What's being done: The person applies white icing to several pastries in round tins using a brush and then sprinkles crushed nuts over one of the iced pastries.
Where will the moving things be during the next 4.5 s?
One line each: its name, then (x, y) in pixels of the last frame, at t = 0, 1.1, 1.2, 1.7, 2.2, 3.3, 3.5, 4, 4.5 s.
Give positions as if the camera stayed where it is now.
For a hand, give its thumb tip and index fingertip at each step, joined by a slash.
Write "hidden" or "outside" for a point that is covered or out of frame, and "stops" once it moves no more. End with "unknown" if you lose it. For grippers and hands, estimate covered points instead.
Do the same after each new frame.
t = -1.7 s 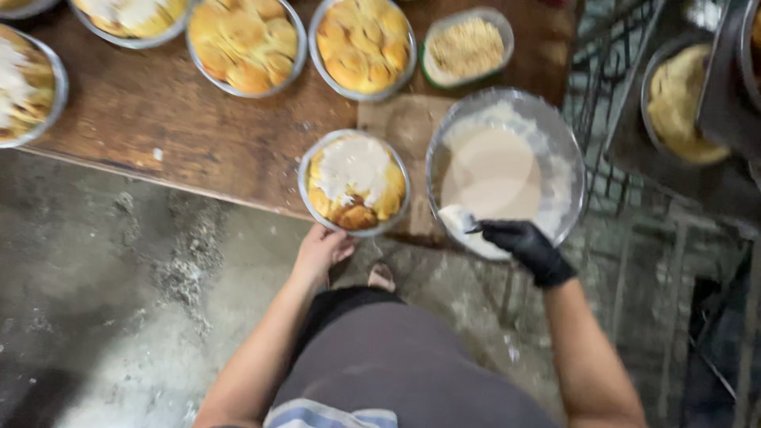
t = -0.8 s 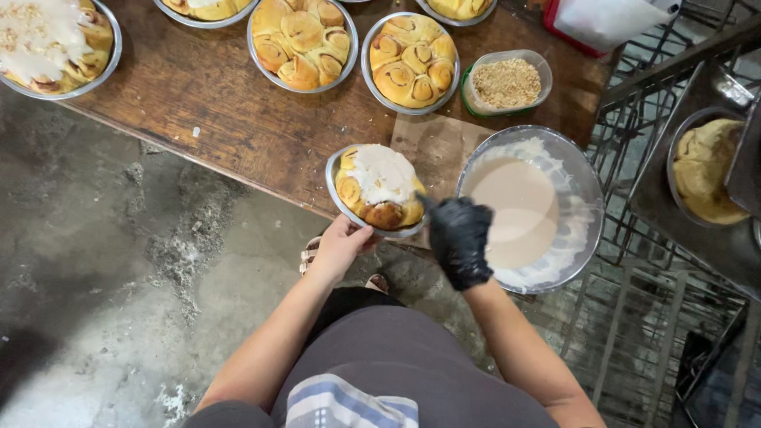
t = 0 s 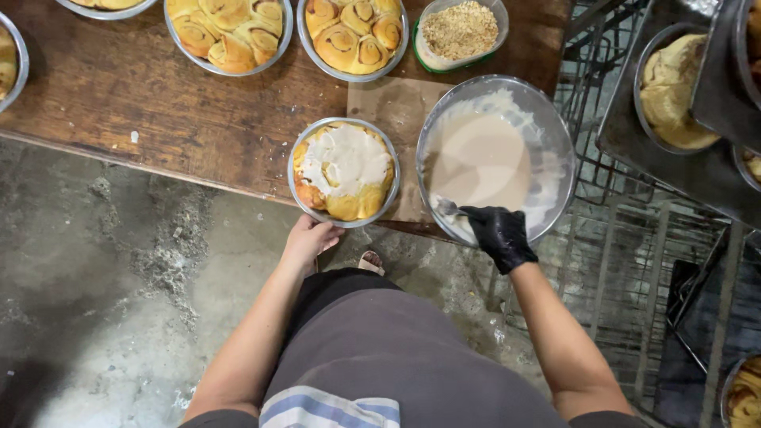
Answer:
iced pastry in round metal tin: (344, 171) (333, 167) (333, 167) (331, 170) (335, 171) (333, 157) (334, 160) (341, 159) (342, 160)
metal icing spoon: (452, 210) (358, 190) (367, 191) (461, 194) (443, 205) (367, 167) (378, 193) (447, 193) (365, 161)
left hand: (329, 222)/(329, 216) (315, 201)/(319, 200) (318, 204)/(323, 201) (296, 206)/(303, 204) (328, 217)/(328, 210) (334, 194)/(333, 184) (324, 197)/(323, 183) (329, 217)/(328, 212) (343, 201)/(341, 192)
right hand: (472, 222)/(464, 214) (387, 206)/(360, 185) (400, 201)/(373, 185) (481, 208)/(469, 196) (463, 217)/(455, 203) (393, 182)/(369, 160) (412, 210)/(389, 187) (466, 204)/(458, 195) (389, 179)/(370, 159)

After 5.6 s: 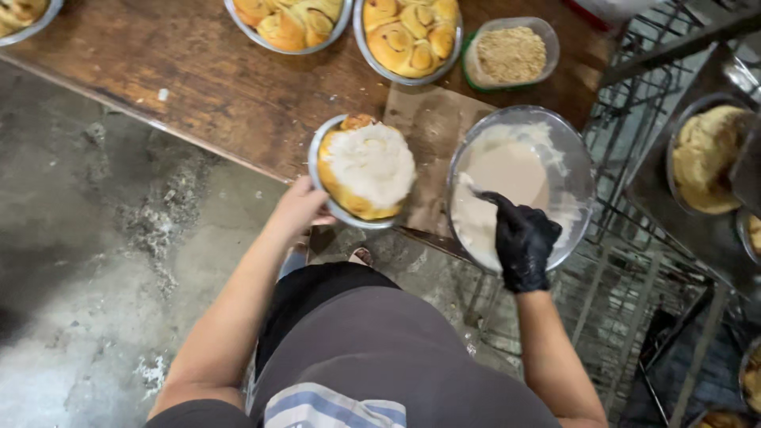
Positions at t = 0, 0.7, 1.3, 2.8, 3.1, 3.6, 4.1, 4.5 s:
iced pastry in round metal tin: (363, 170) (356, 158) (342, 165) (362, 165) (347, 145) (348, 150) (347, 163) (345, 157)
metal icing spoon: (476, 193) (424, 161) (408, 163) (401, 211) (480, 209) (418, 176) (389, 167) (396, 194)
left hand: (328, 194)/(333, 186) (329, 201)/(330, 197) (301, 192)/(301, 189) (333, 188)/(332, 183) (300, 181)/(300, 168) (337, 200)/(335, 189) (321, 186)/(320, 175) (303, 171)/(309, 165)
right hand: (502, 214)/(486, 199) (447, 179)/(438, 162) (430, 164)/(420, 158) (442, 228)/(417, 200) (510, 228)/(498, 213) (450, 201)/(438, 182) (417, 185)/(396, 163) (439, 214)/(423, 194)

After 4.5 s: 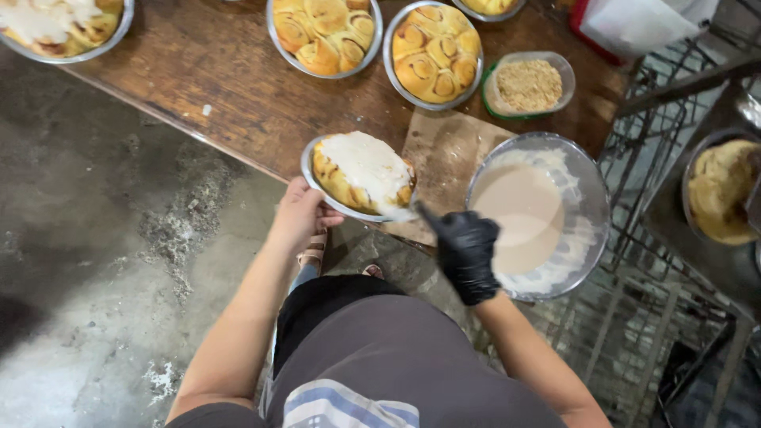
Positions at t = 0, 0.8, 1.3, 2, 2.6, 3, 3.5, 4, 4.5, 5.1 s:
iced pastry in round metal tin: (359, 177) (352, 165) (347, 172) (345, 171) (346, 172) (339, 164) (341, 174) (321, 150) (354, 113) (348, 83)
metal icing spoon: (407, 213) (441, 209) (389, 172) (390, 196) (391, 202) (508, 233) (525, 259) stops
left hand: (320, 190)/(325, 184) (343, 218)/(342, 211) (341, 213)/(340, 204) (330, 206)/(330, 191) (310, 187)/(313, 184) (283, 173)/(286, 167) (289, 185)/(295, 184) (271, 172)/(278, 168) (304, 134)/(311, 123) (291, 101)/(291, 100)
right hand: (449, 231)/(433, 212) (466, 228)/(460, 212) (417, 182)/(401, 168) (425, 222)/(399, 194) (425, 222)/(401, 193) (525, 264)/(522, 255) (557, 238)/(551, 221) (485, 106)/(496, 100) (533, 78)/(530, 74) (367, 27)/(367, 11)

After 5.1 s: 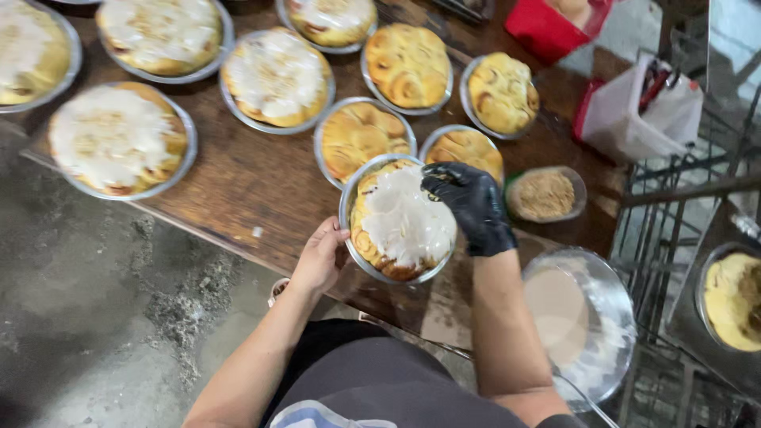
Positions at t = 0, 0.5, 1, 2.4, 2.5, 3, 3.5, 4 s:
iced pastry in round metal tin: (398, 219) (324, 205) (312, 209) (290, 212) (286, 210) (285, 219) (287, 207) (287, 195)
left hand: (345, 232)/(345, 231) (273, 229)/(273, 230) (261, 234)/(258, 239) (243, 240)/(245, 242) (239, 243)/(242, 243) (239, 241)/(239, 246) (245, 232)/(249, 234) (241, 225)/(248, 225)
right hand: (428, 187)/(427, 173) (344, 197)/(336, 186) (324, 172)/(311, 159) (297, 206)/(276, 186) (308, 206)/(284, 189) (283, 196)/(267, 174) (334, 193)/(326, 173) (416, 226)/(411, 213)

